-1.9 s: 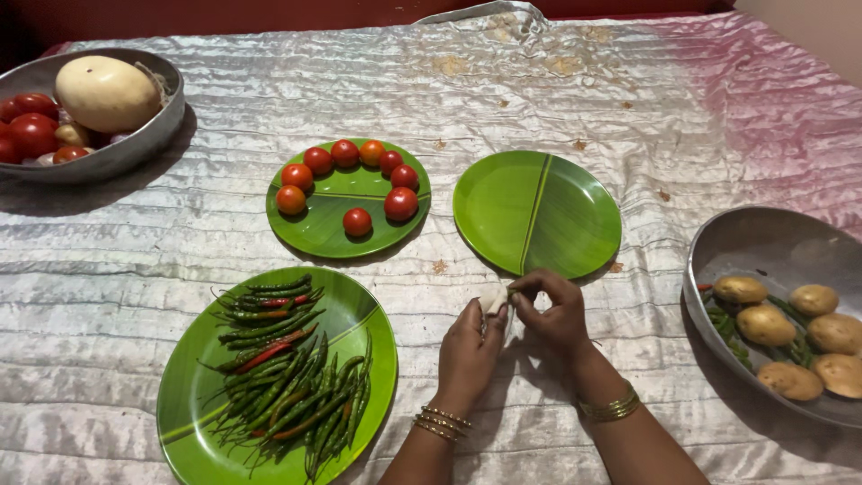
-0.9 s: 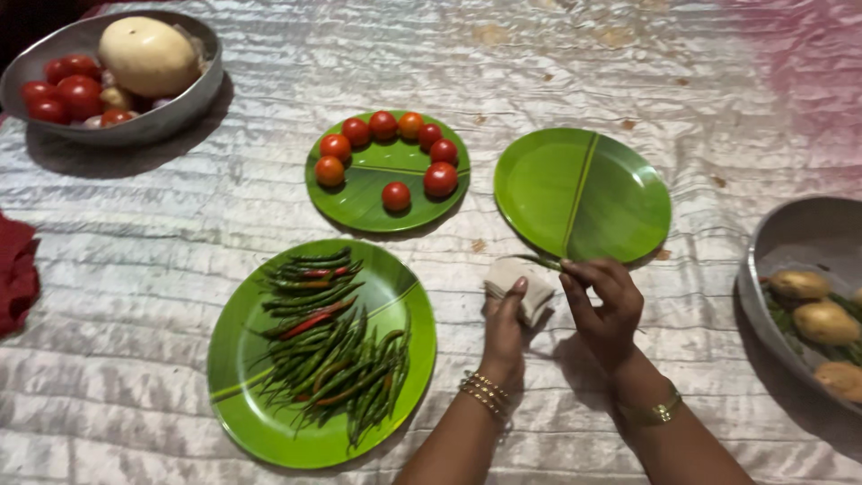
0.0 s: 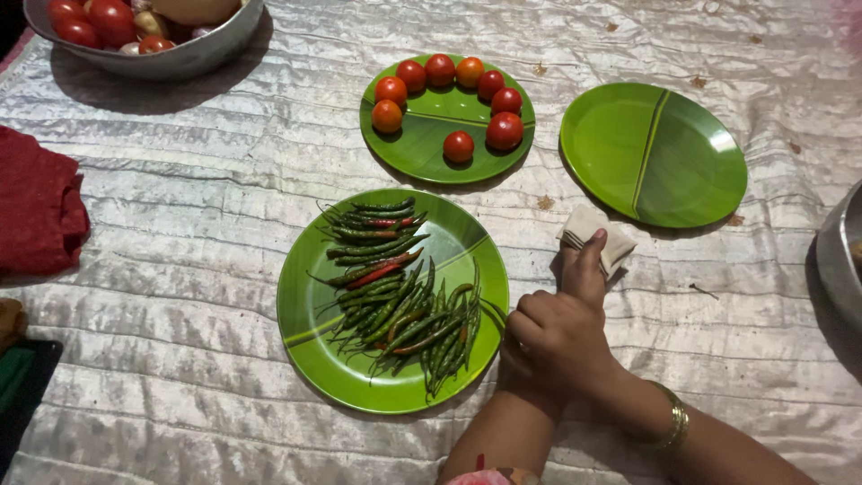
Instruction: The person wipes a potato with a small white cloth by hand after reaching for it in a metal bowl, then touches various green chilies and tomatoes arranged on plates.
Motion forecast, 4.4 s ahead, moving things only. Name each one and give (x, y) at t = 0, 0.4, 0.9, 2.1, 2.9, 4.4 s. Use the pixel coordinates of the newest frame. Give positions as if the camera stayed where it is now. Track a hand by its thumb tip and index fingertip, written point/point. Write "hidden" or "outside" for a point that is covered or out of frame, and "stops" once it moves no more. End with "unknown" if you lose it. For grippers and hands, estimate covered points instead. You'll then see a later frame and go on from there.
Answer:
small white cloth: (598, 240) (599, 236) (609, 245) (616, 259) (611, 260) (622, 254)
green chili: (494, 314) (482, 331) (494, 331) stops
left hand: (594, 235)/(599, 234) (616, 240)/(604, 230) (611, 243)/(614, 232) (605, 246)/(620, 233) (605, 247)/(615, 239) (612, 245)/(619, 237)
right hand: (506, 341)/(522, 332) (500, 368)/(492, 352) (508, 369)/(490, 353) outside (840, 277)/(855, 277) (832, 229)/(843, 211)

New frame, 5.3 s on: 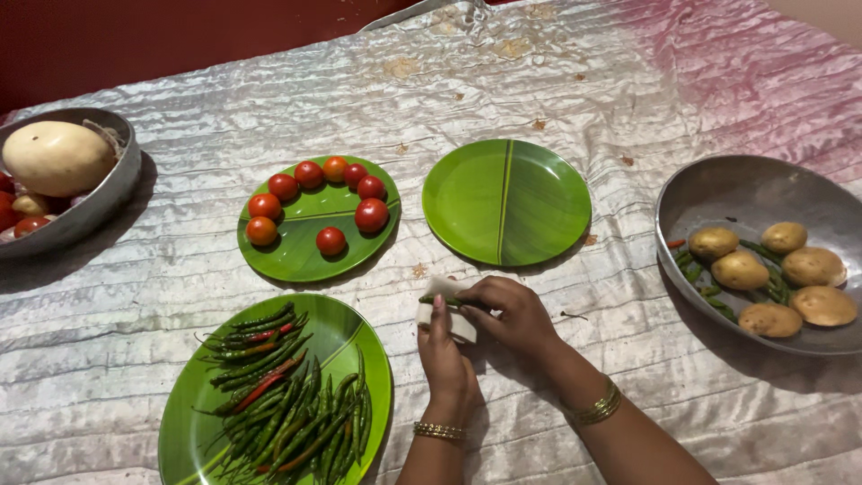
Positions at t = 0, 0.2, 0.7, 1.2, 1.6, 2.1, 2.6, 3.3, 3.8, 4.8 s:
green chili: (440, 300) (438, 303) (447, 302) (446, 304) (443, 303) (442, 301) (442, 300) (442, 304) (450, 301) (460, 300)
right hand: (465, 312)/(462, 298) (465, 312)/(461, 298) (465, 315)/(465, 302) (466, 314)/(466, 299) (469, 305)/(472, 292) (475, 298)/(473, 286) (483, 288)/(483, 281) (468, 314)/(473, 305) (468, 313)/(466, 298) (470, 310)/(475, 299)

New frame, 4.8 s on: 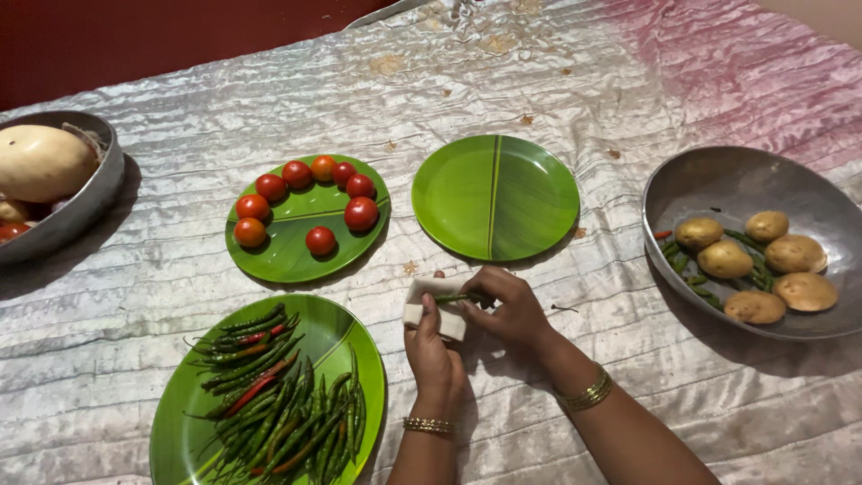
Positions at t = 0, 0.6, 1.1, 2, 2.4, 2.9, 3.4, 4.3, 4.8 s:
small white cloth: (435, 307) (450, 313) (441, 310) (442, 309) (446, 311) (436, 312) (432, 311) (448, 309) (461, 290)
green chili: (451, 298) (462, 292) (442, 280) (434, 298) (437, 291) (425, 295) (428, 298) (459, 259) (426, 309)
left hand: (425, 297)/(431, 283) (447, 296)/(456, 282) (433, 296)/(447, 283) (434, 296)/(441, 286) (451, 295)/(451, 288) (440, 297)/(435, 289) (447, 300)/(447, 291) (451, 296)/(451, 287) (456, 297)/(461, 289)
right hand: (461, 307)/(466, 296) (472, 300)/(467, 284) (458, 303)/(461, 289) (464, 301)/(462, 287) (466, 297)/(470, 290) (461, 306)/(461, 296) (462, 314)/(475, 311) (478, 280)/(480, 284) (457, 309)/(452, 294)

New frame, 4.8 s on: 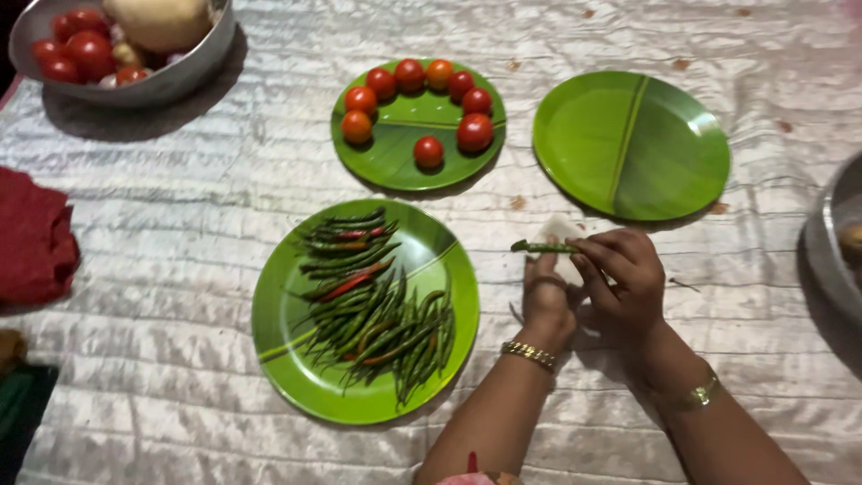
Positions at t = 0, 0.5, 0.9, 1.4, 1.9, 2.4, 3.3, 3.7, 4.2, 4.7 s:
small white cloth: (559, 240) (575, 251) (576, 253) (577, 254) (577, 255) (575, 254) (575, 255) (572, 254) (568, 255) (564, 260)
green chili: (543, 248) (416, 268) (409, 292) (411, 294) (408, 314) (378, 333) (376, 333) (378, 331) hidden hidden
left hand: (552, 246)/(558, 239) (557, 243)/(568, 240) (553, 242)/(570, 243) (554, 240)/(575, 242) (557, 241)/(572, 236) (556, 240)/(572, 232) (554, 239)/(572, 231) (553, 238)/(572, 229) (538, 243)/(557, 233) (540, 239)/(562, 229)
right hand: (577, 256)/(576, 239) (444, 277)/(439, 266) (437, 293)/(429, 282) (434, 300)/(432, 283) (424, 319)/(428, 307) (409, 342)/(401, 328) (406, 342)/(401, 331) (405, 345)/(401, 334) (744, 196)/(753, 192) outside

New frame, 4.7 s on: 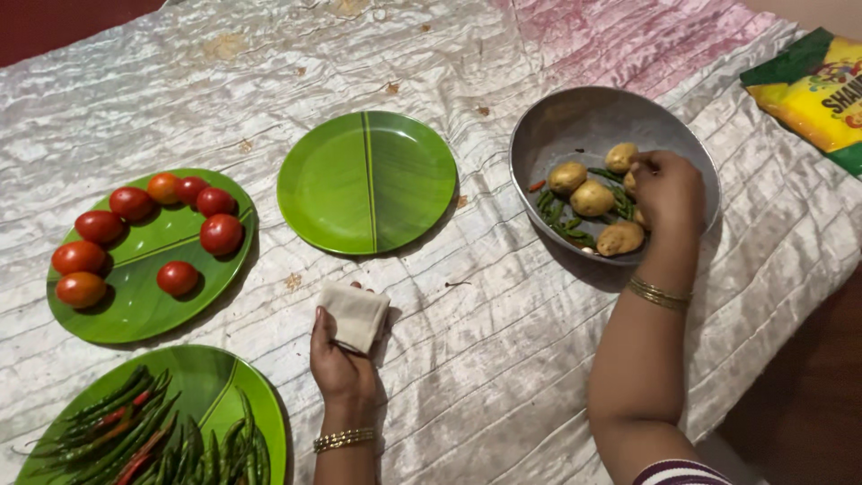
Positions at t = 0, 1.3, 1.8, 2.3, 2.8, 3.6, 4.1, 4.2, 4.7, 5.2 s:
small white cloth: (353, 317) (357, 320) (359, 320) (351, 314) (347, 312) (352, 319) (368, 308) (370, 307) (371, 300) (352, 297)
green chili: hidden (539, 195) (543, 186) (546, 163) (389, 254) (366, 323) (374, 295) (374, 292) (378, 280) (387, 244)
left hand: (318, 312)/(340, 287) (320, 313)/(352, 291) (320, 315)/(352, 292) (301, 317)/(334, 285) (290, 308)/(322, 280) (297, 311)/(338, 283) (350, 303)/(364, 297) (357, 302)/(367, 292) (366, 294)/(371, 288) (328, 299)/(345, 291)
right hand: (633, 165)/(635, 158) (546, 210)/(545, 200) (555, 190)/(557, 178) (548, 170)/(539, 164) (401, 264)/(387, 250) (379, 313)/(368, 305) (377, 299)/(380, 291) (376, 300)/(379, 290) (379, 281)/(388, 275) (404, 243)/(412, 236)

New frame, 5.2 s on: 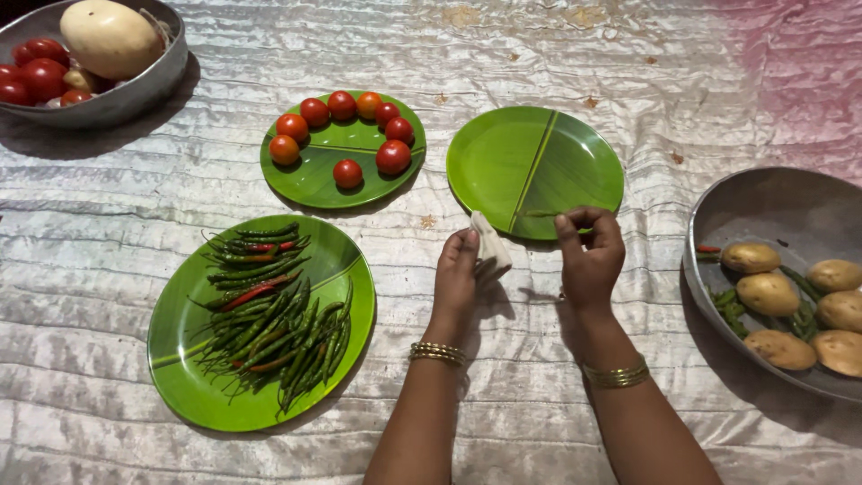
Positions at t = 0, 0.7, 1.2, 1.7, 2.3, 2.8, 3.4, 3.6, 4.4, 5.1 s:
small white cloth: (489, 247) (491, 237) (484, 237) (482, 248) (493, 250) (503, 255) (493, 253) (492, 254) (499, 252) (510, 266)
green chili: (544, 213) (493, 226) (485, 234) (489, 257) (517, 240) (535, 239) (528, 239) (520, 243) (540, 231) (509, 237)
left hand: (470, 237)/(484, 240) (499, 249)/(506, 229) (481, 249)/(491, 234) (482, 240)/(488, 232) (516, 261)/(510, 244) (520, 261)/(517, 249) (513, 257)/(506, 246) (512, 258)/(507, 246) (502, 252)/(503, 239) (482, 233)/(512, 244)
right hand: (561, 218)/(570, 216) (501, 258)/(508, 254) (501, 274)/(502, 267) (504, 267)/(505, 254) (517, 247)/(519, 238) (531, 234)/(537, 234) (519, 250)/(525, 237) (517, 253)/(524, 240) (561, 224)/(563, 221) (528, 246)/(528, 228)

